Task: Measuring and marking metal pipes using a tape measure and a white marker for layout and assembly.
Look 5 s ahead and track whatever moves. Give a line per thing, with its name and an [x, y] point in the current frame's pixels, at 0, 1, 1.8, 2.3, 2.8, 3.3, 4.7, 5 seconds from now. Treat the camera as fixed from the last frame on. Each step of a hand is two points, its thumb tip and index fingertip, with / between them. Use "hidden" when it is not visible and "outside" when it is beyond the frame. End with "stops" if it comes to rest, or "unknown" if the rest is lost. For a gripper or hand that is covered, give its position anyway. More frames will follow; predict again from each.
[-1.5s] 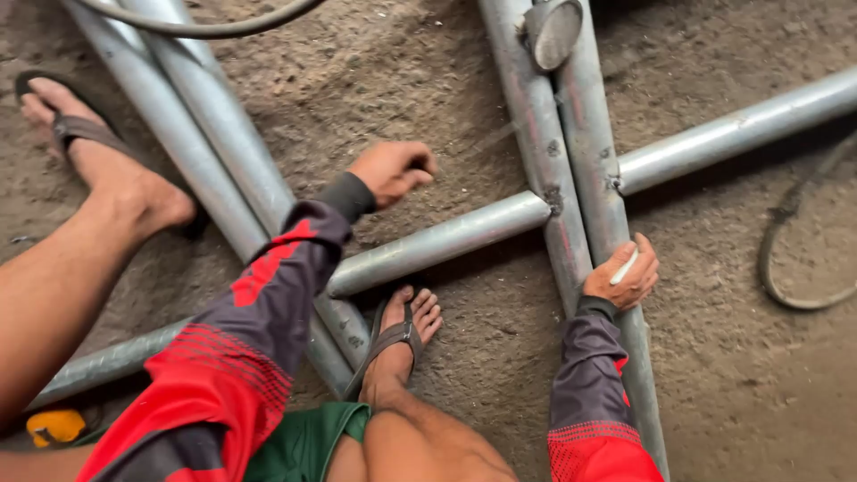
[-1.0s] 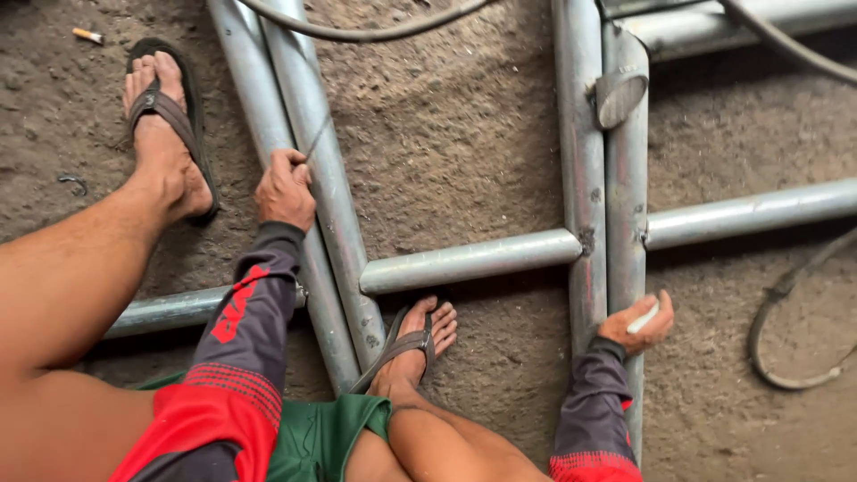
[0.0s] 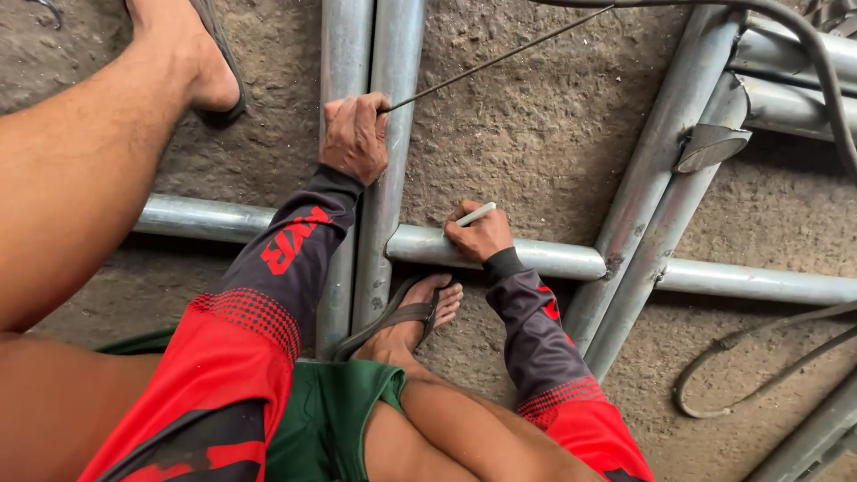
white marker stick: [475, 214] [474, 212] [489, 207] [497, 218] [491, 220] [518, 227] [438, 329] [429, 310]
right hand: [447, 227]/[449, 222] [445, 232]/[450, 232] [459, 221]/[456, 221] [467, 227]/[471, 229] [463, 227]/[466, 232] [494, 249]/[488, 250] [411, 314]/[409, 309] [411, 289]/[408, 301]

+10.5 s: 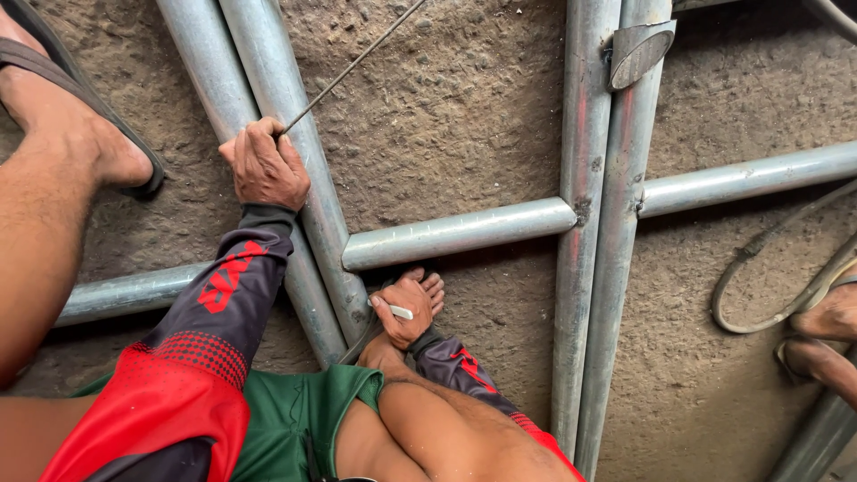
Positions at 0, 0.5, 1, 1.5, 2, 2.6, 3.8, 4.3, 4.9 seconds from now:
white marker stick: [398, 311] [398, 311] [399, 310] [399, 312] [422, 299] [523, 242] hidden [773, 326] [343, 316]
thin welding rod: [356, 63] [355, 63] [357, 63] [356, 64] [426, 107] [451, 51] [465, 51] stops
left hand: [281, 135]/[282, 132] [280, 135]/[283, 133] [282, 135]/[282, 133] [283, 137]/[282, 133] [327, 138]/[328, 135] [386, 127]/[375, 122] [34, 211]/[23, 209] [23, 318]/outside outside
right hand: [375, 297]/[379, 303] [376, 297]/[380, 303] [375, 297]/[378, 304] [375, 298]/[378, 304] [417, 280]/[394, 291] [539, 244]/[534, 205] unknown

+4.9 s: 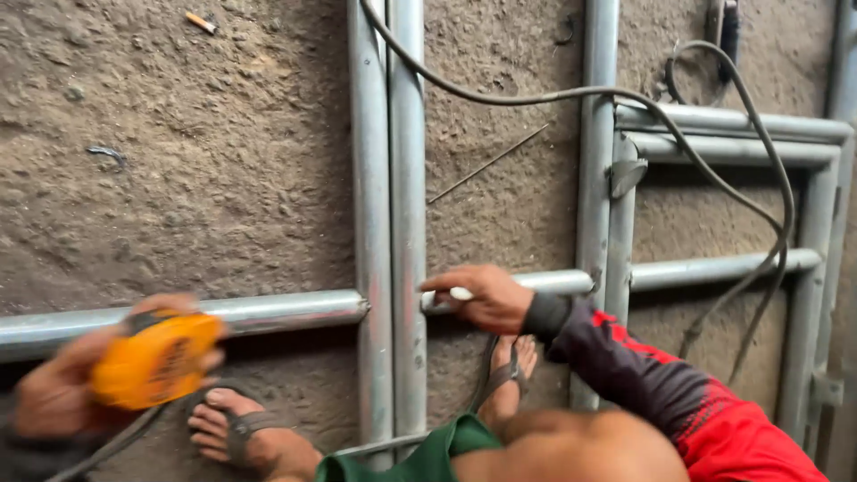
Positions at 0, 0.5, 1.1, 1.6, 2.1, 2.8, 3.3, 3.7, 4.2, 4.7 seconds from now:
white marker stick: [458, 295] [545, 269] [576, 258] [575, 255] [578, 260] [577, 257] stops
orange tape measure: [157, 359] [491, 326] [405, 319] [399, 324] stops
left hand: [175, 358]/[205, 289] [491, 333]/[483, 304] [406, 282]/[387, 294] [403, 286]/[390, 296] [406, 285]/[389, 295] [411, 277]/[387, 285] stops
right hand: [452, 300]/[424, 288] [528, 293]/[526, 285] [592, 254]/[594, 266] [579, 258]/[588, 260] stops

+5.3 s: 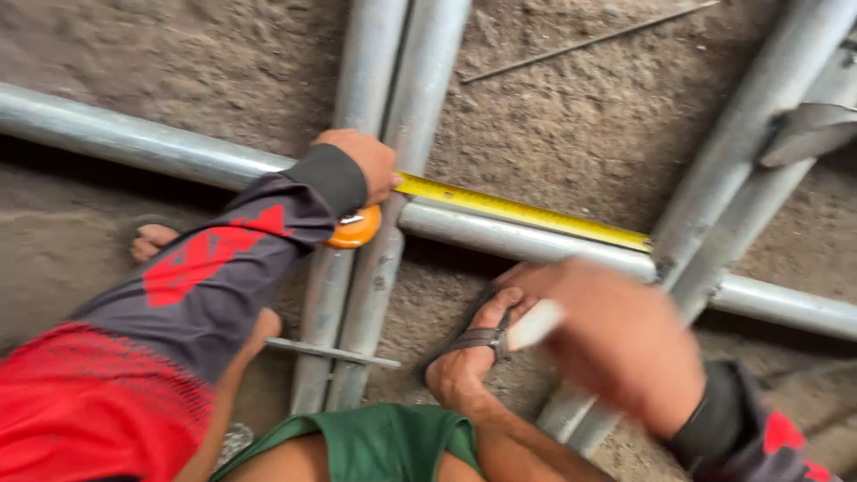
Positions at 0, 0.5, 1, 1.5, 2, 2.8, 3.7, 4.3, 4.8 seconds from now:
white marker stick: [536, 324] [634, 305] [767, 280] [752, 271] [736, 270] [733, 271] [737, 264] [656, 256] [593, 252]
orange tape measure: [352, 225] [344, 221] [355, 223] [358, 223] [362, 222] [360, 223] [359, 222] [337, 222] [333, 224]
left hand: [399, 179]/[378, 174] [394, 173]/[356, 178] [400, 179]/[371, 175] [403, 180]/[374, 174] [404, 180]/[381, 167] [405, 180]/[379, 168] [404, 179]/[380, 167] [401, 180]/[359, 175] [400, 181]/[354, 184]
right hand: [576, 300]/[563, 295] [583, 391]/[541, 359] [731, 253]/[672, 227] [703, 243]/[645, 216] [686, 243]/[632, 217] [685, 247]/[629, 218] [689, 237]/[644, 206] [656, 234]/[613, 231] [568, 236]/[574, 237]

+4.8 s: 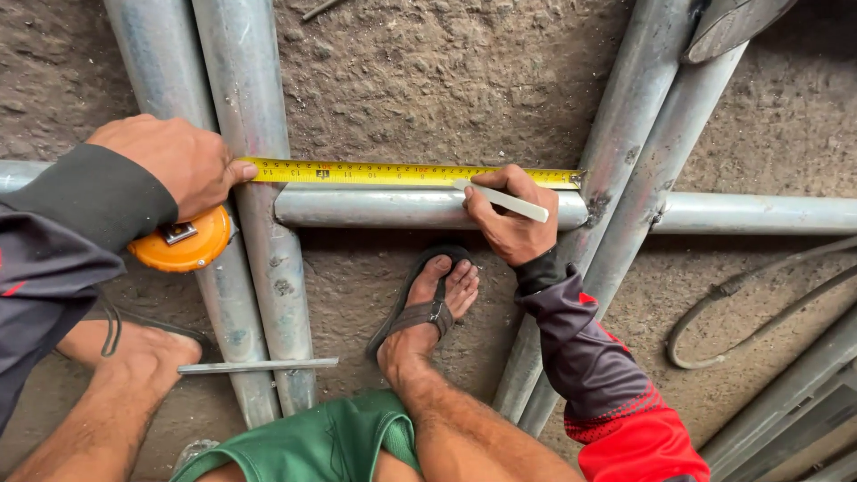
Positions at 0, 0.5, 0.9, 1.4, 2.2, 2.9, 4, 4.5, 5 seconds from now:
white marker stick: [503, 201] [493, 201] [492, 198] [529, 256] [495, 198] [545, 185] [500, 169] [505, 163] [509, 158]
orange tape measure: [181, 237] [176, 238] [175, 237] [180, 229] [174, 233] [179, 225] [177, 231] [178, 232] [332, 227]
left hand: [253, 165]/[201, 179] [253, 166]/[206, 180] [253, 166]/[201, 182] [256, 166]/[202, 176] [251, 165]/[204, 173] [256, 166]/[202, 174] [255, 169]/[209, 172] [276, 177]/[214, 184] [402, 175]/[384, 174]
right hand: [471, 188]/[479, 187] [466, 192]/[471, 192] [468, 193]/[470, 191] [510, 285]/[501, 290] [463, 191]/[467, 187] [514, 217]/[521, 231] [480, 181]/[495, 172] [490, 176]/[499, 170] [495, 168]/[505, 166]

